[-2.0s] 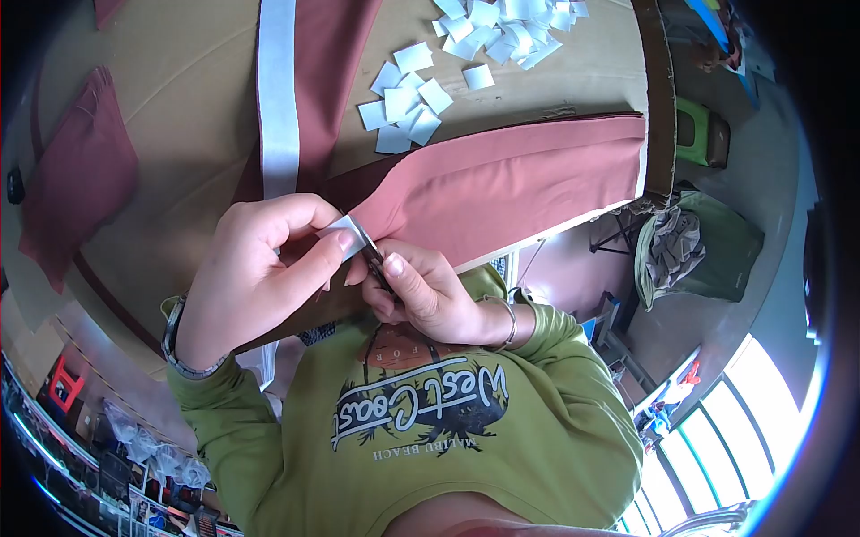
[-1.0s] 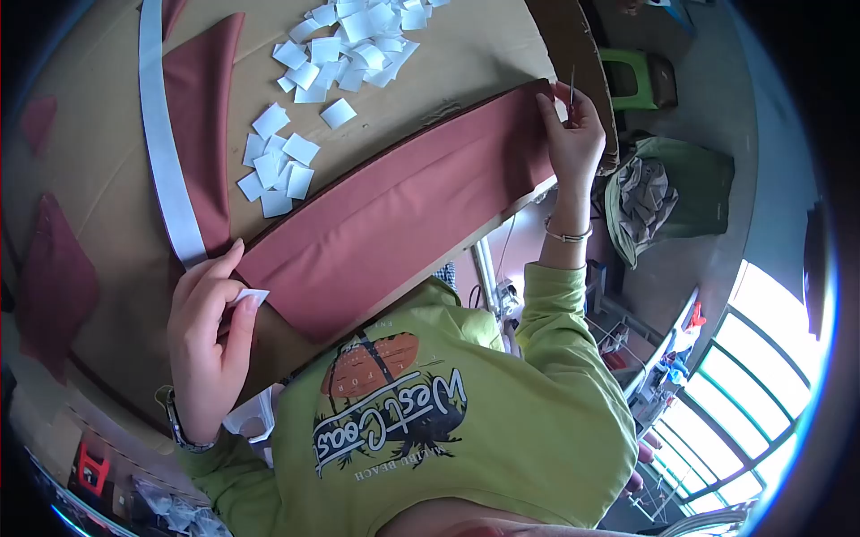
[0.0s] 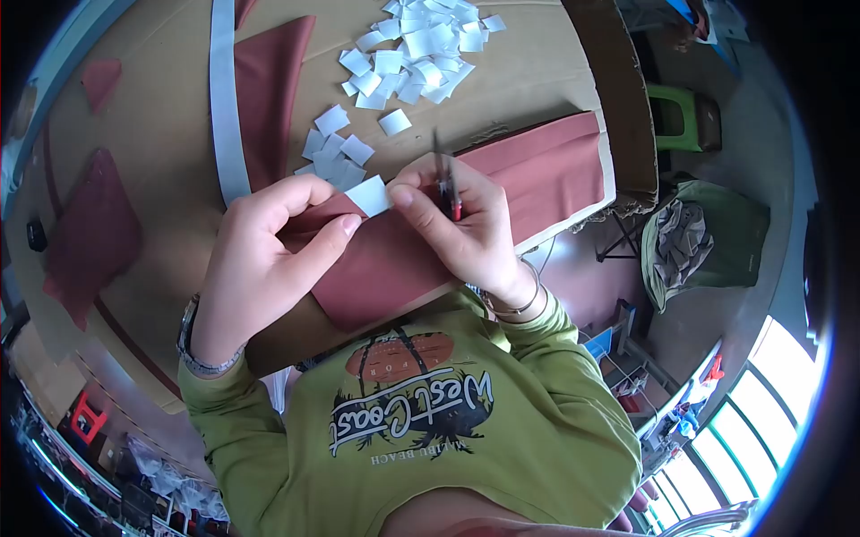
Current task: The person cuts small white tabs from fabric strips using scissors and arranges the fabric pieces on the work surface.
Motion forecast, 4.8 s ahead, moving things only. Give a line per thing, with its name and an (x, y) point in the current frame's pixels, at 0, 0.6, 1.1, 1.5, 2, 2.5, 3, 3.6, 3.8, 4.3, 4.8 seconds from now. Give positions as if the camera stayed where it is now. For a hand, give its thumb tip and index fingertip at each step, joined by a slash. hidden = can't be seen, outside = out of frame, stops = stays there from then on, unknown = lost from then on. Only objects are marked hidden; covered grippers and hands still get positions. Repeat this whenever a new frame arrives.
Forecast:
red-handled thread snips: (447, 188) (387, 237) (386, 234) (407, 244) (587, 279) (614, 197) (623, 131) (622, 146) (462, 248) (337, 308) (335, 302)
pink fabric panel with white band: (258, 107) (255, 115) (256, 122) (264, 129) (417, 348) (421, 242) (454, 223) (445, 228) (421, 233) (433, 229) (436, 231)
pink fabric panel with white band: hidden hidden hidden hidden (219, 164) (202, 123) (237, 134) (239, 148) (241, 154) (238, 161) (238, 164)
small white tab: hidden hidden hidden hidden hidden (235, 258) (289, 264) (291, 260) (296, 272) (303, 284) (305, 286)
left hand: (344, 228)/(339, 212) (348, 230)/(348, 229) (348, 232)/(346, 233) (360, 273)/(349, 224) (260, 402)/(263, 356) (235, 260)/(225, 247) (276, 282)/(273, 284) (281, 276)/(279, 269) (287, 284)/(285, 277) (294, 297)/(291, 291) (301, 296)/(297, 296)
right hand: (395, 201)/(388, 194) (390, 226)/(360, 258) (389, 228)/(367, 259) (371, 253)/(362, 251) (562, 278)/(561, 278) (590, 186)/(586, 182) (607, 128)/(612, 123) (591, 134)/(601, 129) (462, 257)/(431, 226) (349, 306)/(319, 329) (345, 302)/(318, 323)

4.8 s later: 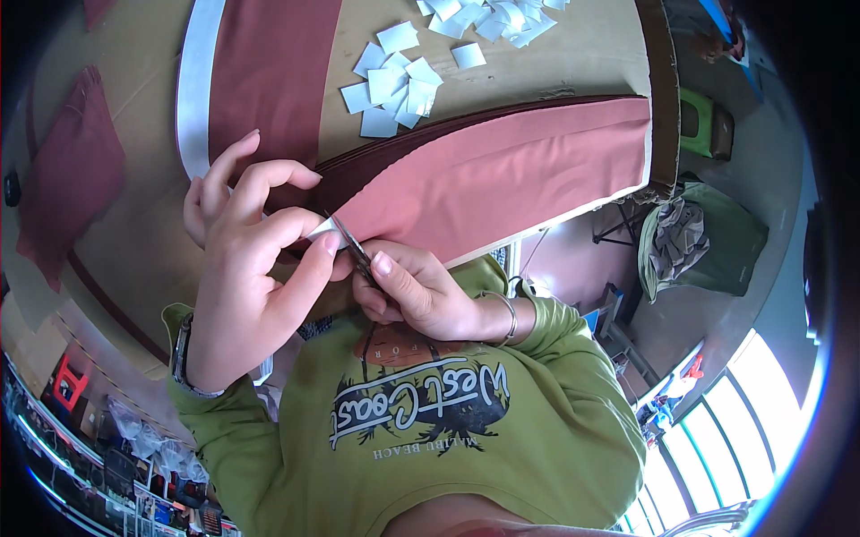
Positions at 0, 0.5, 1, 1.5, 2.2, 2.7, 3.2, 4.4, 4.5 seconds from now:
red-handled thread snips: (359, 254) (360, 254) (360, 254) (472, 151) (420, 186) (424, 188) hidden (425, 176) (428, 181)
pink fabric panel with white band: (497, 181) (498, 182) (533, 162) stops
pink fabric panel with white band: (258, 74) (261, 78) (260, 76) (279, 22) (283, 27) (285, 31) hidden (292, 21) (295, 8)
small white tab: (328, 232) (331, 233) (322, 240) (406, 162) (421, 139) (426, 145) hidden hidden hidden
left hand: (321, 244)/(315, 244) (324, 248)/(318, 246) (317, 249)/(309, 241) (355, 196)/(345, 176) (372, 169)/(369, 159) (373, 172)/(373, 168) unknown
right hand: (373, 254)/(335, 279) (373, 256)/(339, 281) (369, 271)/(342, 283) (436, 162)/(415, 150) (432, 179)/(405, 230) (444, 178)/(389, 221) unknown

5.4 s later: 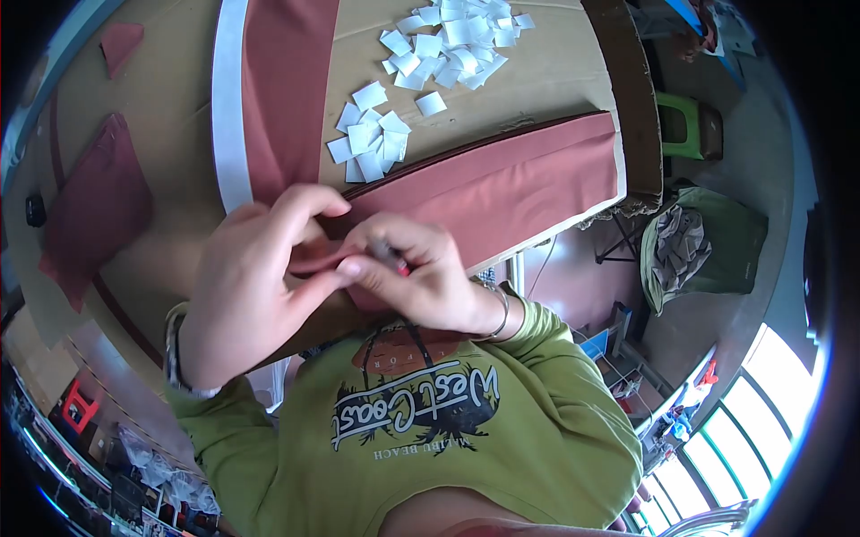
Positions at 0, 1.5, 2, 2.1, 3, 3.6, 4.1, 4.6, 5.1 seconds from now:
red-handled thread snips: (386, 255) (628, 139) (587, 140) (589, 142) (349, 291) (349, 288) (345, 282) (443, 207) (381, 248)
pink fabric panel with white band: (274, 97) (457, 217) (446, 223) (446, 225) (445, 215) (449, 218) (474, 197) stops
pink fabric panel with white band: hidden (237, 117) (233, 122) (231, 127) (240, 146) (248, 151) (253, 157) (251, 120) (256, 117)
small white tab: hidden (289, 261) (292, 249) (292, 251) (302, 253) (311, 263) (317, 269) (378, 216) (376, 210)
left hand: (323, 275)/(328, 215) (275, 285)/(278, 284) (279, 264)/(280, 262) (281, 264)/(282, 262) (301, 268)/(301, 271) (310, 275)/(315, 280) (317, 287)/(318, 286) (338, 253)/(332, 250) (341, 233)/(344, 232)
right hand: (354, 269)/(349, 265) (607, 128)/(612, 126) (573, 132)/(572, 114) (569, 132)/(568, 113) (362, 290)/(323, 312) (357, 282)/(320, 306) (356, 288)/(329, 311) (413, 216)/(378, 222) (391, 242)/(352, 268)

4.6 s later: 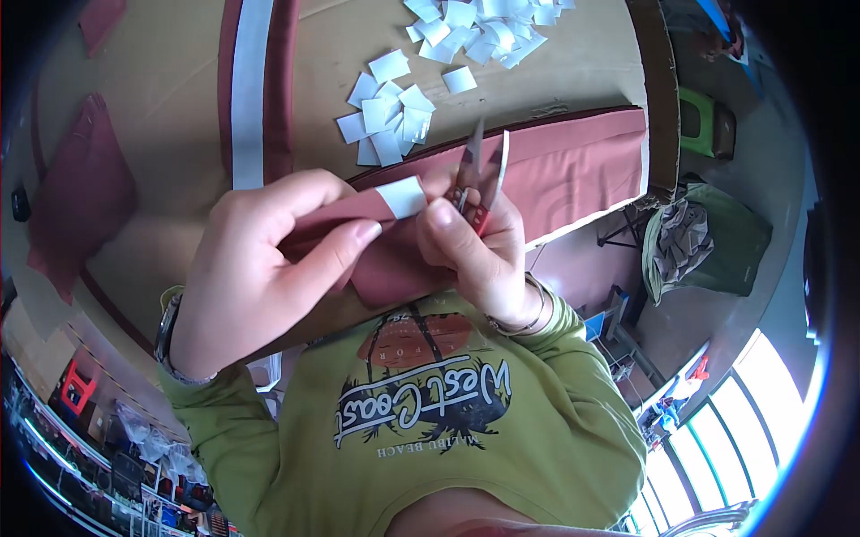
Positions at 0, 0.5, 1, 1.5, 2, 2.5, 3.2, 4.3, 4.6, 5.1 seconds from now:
red-handled thread snips: (474, 192) (404, 233) (398, 230) (422, 336) (664, 182) (645, 135) (363, 280) (365, 262) (367, 265) (412, 248)
pink fabric panel with white band: (257, 83) (264, 81) (263, 88) (306, 328) (469, 224) (467, 197) (477, 193) (491, 195) (492, 194) (509, 195)
pink fabric panel with white band: hidden hidden hidden (238, 141) (206, 114) (203, 97) (212, 125) (225, 139) stops
small white tab: hidden hidden hidden hidden (294, 277) (292, 237) (312, 232) (332, 241) (334, 242) (352, 260)
left hand: (356, 238)/(349, 234) (361, 217)/(364, 215) (357, 232)/(361, 233) (283, 348)/(272, 294) (307, 306)/(301, 275) (290, 252)/(287, 244) (308, 249)/(311, 248) (326, 262)/(328, 266) (321, 262)/(327, 266) (327, 274)/(320, 268)
right hand: (442, 200)/(400, 203) (416, 228)/(369, 254) (410, 231)/(377, 261) (390, 316)/(376, 306) (646, 168)/(641, 161) (631, 121)/(632, 119) (383, 274)/(343, 297) (377, 262)/(342, 282) (376, 263)/(349, 289) (373, 255)/(366, 253)

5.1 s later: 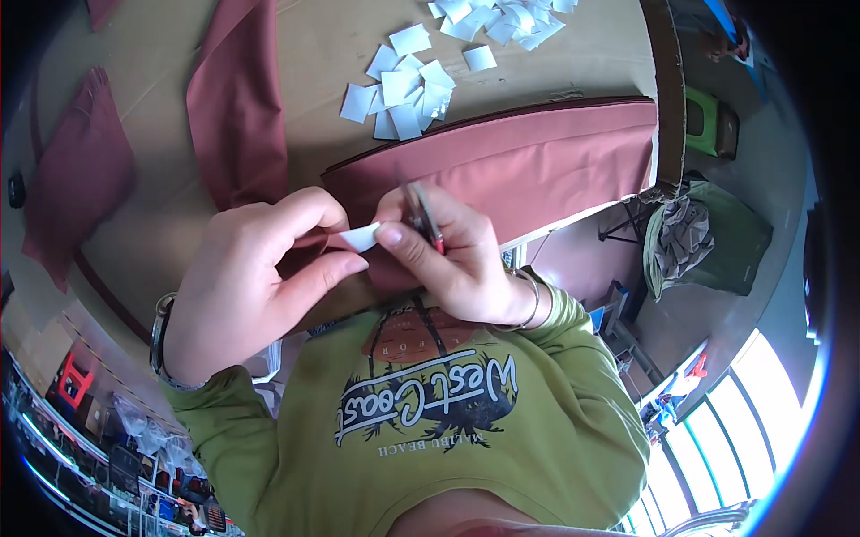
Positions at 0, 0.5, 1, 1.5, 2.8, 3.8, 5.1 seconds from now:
red-handled thread snips: (426, 226) (457, 206) (431, 202) (425, 186) (396, 351) (490, 350) (666, 209)
pink fabric panel with white band: (236, 107) (249, 48) (252, 67) (249, 68) (273, 276) (317, 341) (473, 218)
pink fabric panel with white band: hidden hidden hidden hidden (142, 32) (110, 114) outside
small white tab: (361, 238) (407, 125) (432, 152) (416, 138) hidden hidden hidden
left hand: (334, 253)/(327, 245) (378, 171)/(378, 180) (401, 179)/(395, 191) (398, 182)/(393, 194) (201, 150)/(211, 121) (117, 280)/(119, 273) (176, 182)/(159, 175)
right hand: (384, 232)/(376, 230) (466, 183)/(418, 205) (445, 189)/(395, 224) (434, 190)/(397, 221) (401, 326)/(391, 312) (467, 364)/(460, 350) (638, 193)/(645, 188)

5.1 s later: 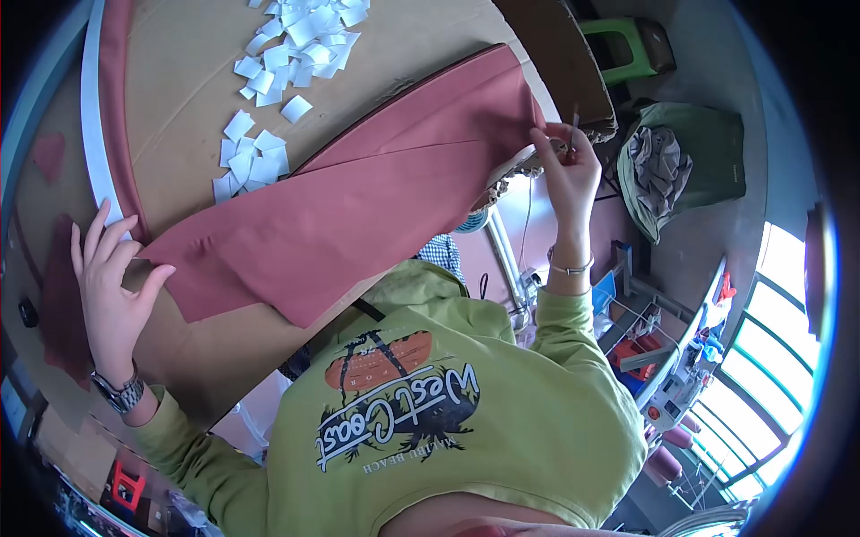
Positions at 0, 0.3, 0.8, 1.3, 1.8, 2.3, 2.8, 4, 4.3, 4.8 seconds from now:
red-handled thread snips: (574, 140) (552, 126) (563, 142) (506, 172) (530, 177) (516, 172) (505, 176) (486, 197) (486, 200) (497, 193)
pink fabric panel with white band: (343, 228) (344, 222) (340, 224) (297, 246) (283, 252) (320, 226) (308, 216) (288, 225) stops
pink fabric panel with white band: (107, 107) (114, 95) (116, 103) (112, 129) (107, 110) (108, 119) stops
left hand: (150, 265)/(138, 263) (174, 254)/(152, 228) (159, 248)/(150, 214) (128, 258)/(133, 225) (124, 261)/(126, 242) (129, 323)/(134, 316) unknown
right hand: (535, 139)/(544, 131) (519, 126)/(536, 117) (524, 139)/(540, 134) (474, 176)/(486, 150) (484, 187)/(494, 173) (480, 191)/(478, 181) (473, 191)/(467, 182) (455, 217)/(451, 207) (455, 216)/(450, 209) (462, 207)/(459, 193)

